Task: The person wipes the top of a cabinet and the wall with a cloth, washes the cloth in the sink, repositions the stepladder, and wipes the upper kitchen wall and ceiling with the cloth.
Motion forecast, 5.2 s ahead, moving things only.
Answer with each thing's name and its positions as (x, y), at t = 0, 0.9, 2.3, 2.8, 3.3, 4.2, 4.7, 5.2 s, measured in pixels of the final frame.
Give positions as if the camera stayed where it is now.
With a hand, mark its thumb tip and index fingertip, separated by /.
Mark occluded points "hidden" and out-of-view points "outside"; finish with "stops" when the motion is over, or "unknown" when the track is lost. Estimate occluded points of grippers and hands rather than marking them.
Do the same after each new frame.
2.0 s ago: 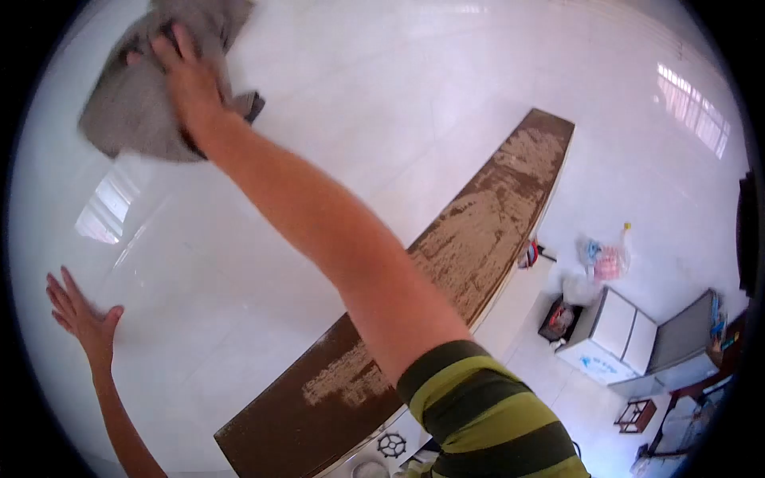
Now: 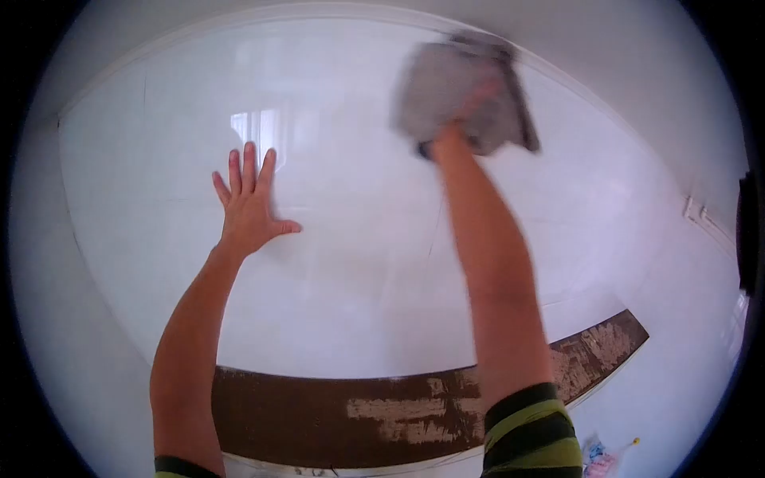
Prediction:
gray cloth: (464, 96) (274, 85) (437, 235) (233, 288) (364, 309) (349, 332) hidden hidden
left hand: (292, 226)/(267, 147) (293, 226)/(269, 152) (208, 426)/(206, 416) (245, 455)/(231, 438) (236, 441)/(220, 426) stops
right hand: (470, 79)/(459, 47) (267, 65)/(270, 40) (425, 230)/(443, 201) (246, 296)/(233, 267) (336, 316)/(351, 293) (332, 342)/(338, 339) unknown

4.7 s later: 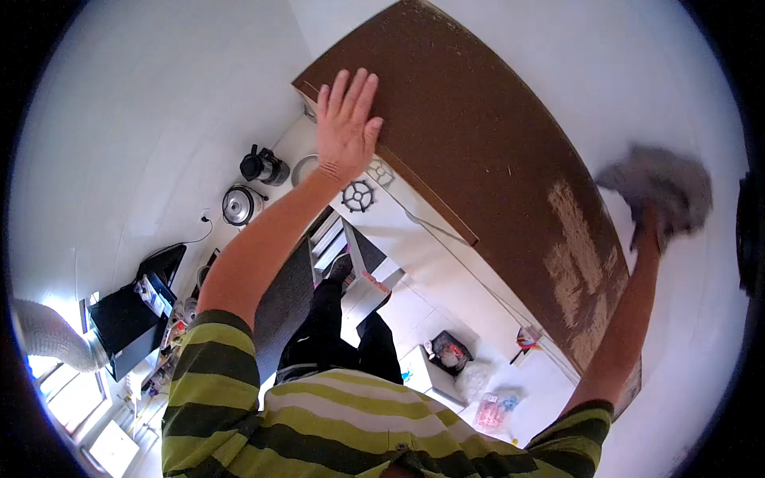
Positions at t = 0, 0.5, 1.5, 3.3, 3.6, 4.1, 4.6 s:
gray cloth: hidden hidden outside (529, 295) (495, 29) hidden hidden
left hand: (377, 112)/(372, 74) (377, 115)/(372, 75) (374, 112)/(369, 70) (564, 249)/(575, 201) outside unknown

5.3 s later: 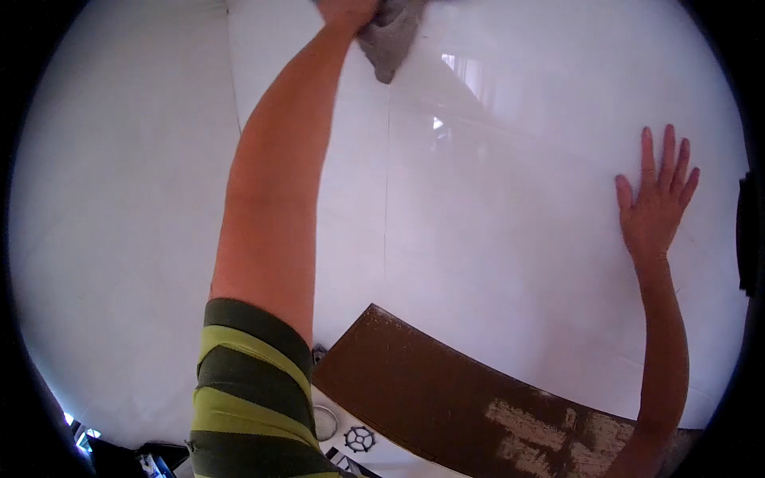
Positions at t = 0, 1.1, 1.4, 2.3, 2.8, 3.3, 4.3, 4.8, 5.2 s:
gray cloth: (392, 30) (330, 143) (314, 268) (338, 308) (272, 123) (311, 6) outside (460, 93) (397, 111)
left hand: outside (292, 94)/(280, 82) (327, 269)/(314, 261) (346, 319)/(342, 311) (299, 124)/(280, 118) outside outside (440, 62)/(396, 19) (380, 71)/(384, 54)
right hand: (622, 166)/(646, 127) (651, 162)/(675, 116) (646, 157)/(677, 107) (658, 163)/(686, 116) (661, 162)/(681, 122) (661, 149)/(684, 101) (669, 144)/(693, 87) unknown

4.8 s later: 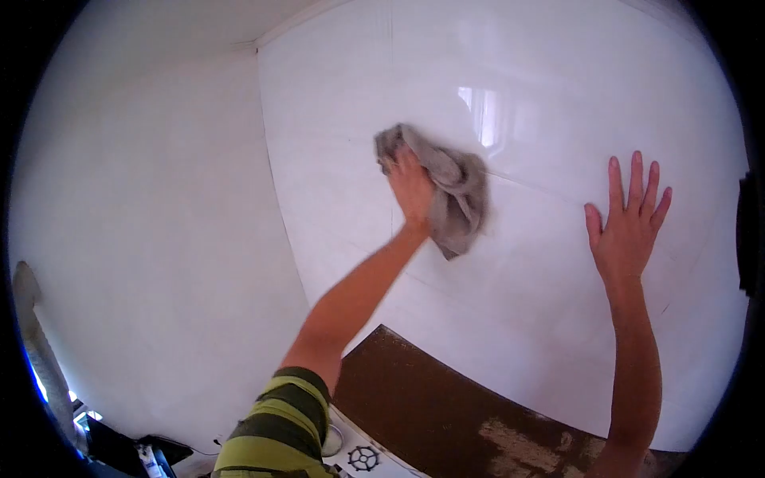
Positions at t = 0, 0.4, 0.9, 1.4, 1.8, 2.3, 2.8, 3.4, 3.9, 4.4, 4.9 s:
gray cloth: (440, 185) (404, 192) (433, 281) outside (585, 475) (596, 460) (586, 463) (576, 468) outside (526, 473) (563, 460)
left hand: (429, 165)/(403, 137) (394, 166)/(397, 152) (427, 262)/(435, 241) outside outside outside outside outside outside outside outside
right hand: (593, 199)/(613, 156) (579, 197)/(594, 154) (478, 334)/(532, 275) outside outside/(592, 473) (599, 463)/(607, 456) (591, 458)/(601, 451) (580, 471)/(592, 460) outside/(548, 473) outside/(528, 469) (550, 463)/(567, 459)

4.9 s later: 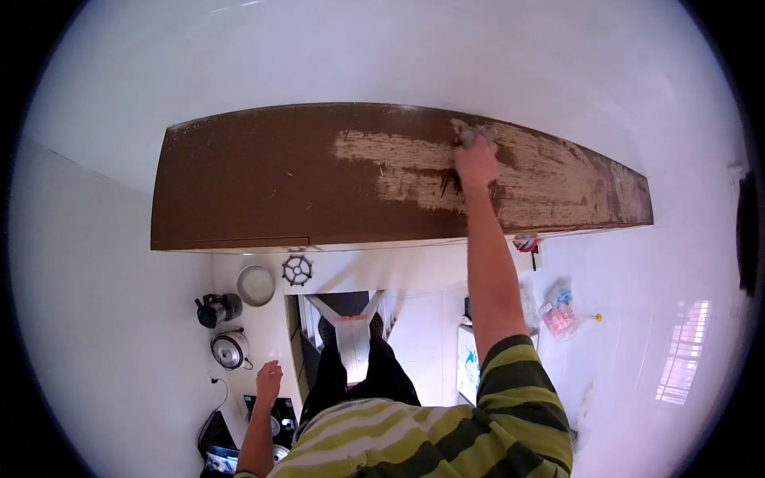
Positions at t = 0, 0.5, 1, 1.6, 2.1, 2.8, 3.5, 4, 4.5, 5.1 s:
gray cloth: (475, 140) (444, 124) (442, 133) (396, 110) (422, 121) (284, 131) (156, 150) (148, 139) (183, 133) (172, 146)
left hand: (277, 366)/(276, 360) (278, 371)/(276, 365) (282, 379)/(281, 373) (281, 387)/(279, 381) (278, 373)/(276, 368) (156, 261)/(153, 250) (152, 242)/(157, 234) stops
right hand: (461, 148)/(478, 139) (440, 117)/(455, 116) (436, 115)/(443, 114) (391, 109)/(397, 97) (413, 114)/(427, 101) (294, 126)/(294, 106) (165, 136)/(147, 142) (155, 124)/(139, 124) (190, 124)/(174, 114) (178, 134)/(163, 131)

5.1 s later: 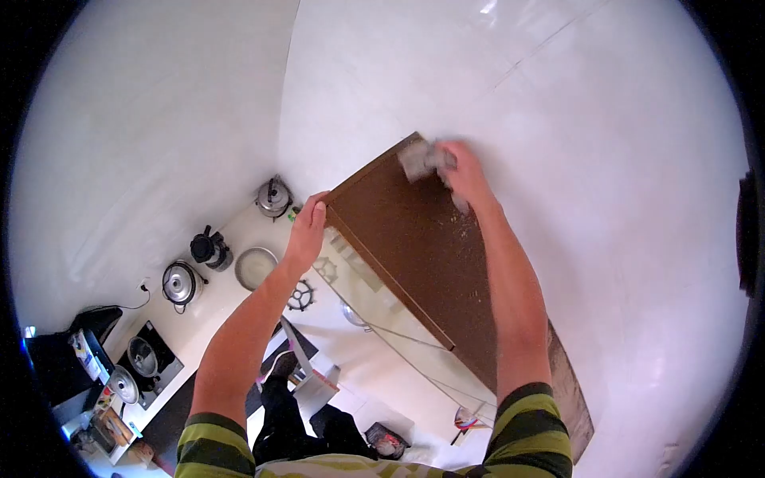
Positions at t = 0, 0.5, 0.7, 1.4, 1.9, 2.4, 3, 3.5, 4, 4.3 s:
gray cloth: (427, 164) (436, 182) (412, 150) (449, 205) (455, 193) (459, 204) (397, 215) (528, 246) (550, 348) (541, 346)
glossy cabinet door with brown edge: (373, 290) (373, 290) (373, 290) (373, 290) (373, 290) (373, 290) (373, 290) (373, 290) (376, 300) (361, 306)
left hand: (321, 201)/(328, 194) (318, 200)/(325, 193) (317, 200)/(325, 196) (320, 199)/(326, 191) (316, 199)/(322, 193) (319, 202)/(325, 195) (319, 200)/(324, 194) (390, 275)/(342, 245) (402, 296)/(357, 263) (387, 311)/(353, 270)
right hand: (443, 165)/(437, 144) (448, 179)/(445, 162) (426, 173)/(426, 154) (470, 216)/(461, 198) (470, 216)/(466, 195) (475, 222)/(471, 204) (414, 230)/(401, 217) (533, 263)/(544, 243) (559, 344)/(568, 343) (530, 351)/(543, 346)

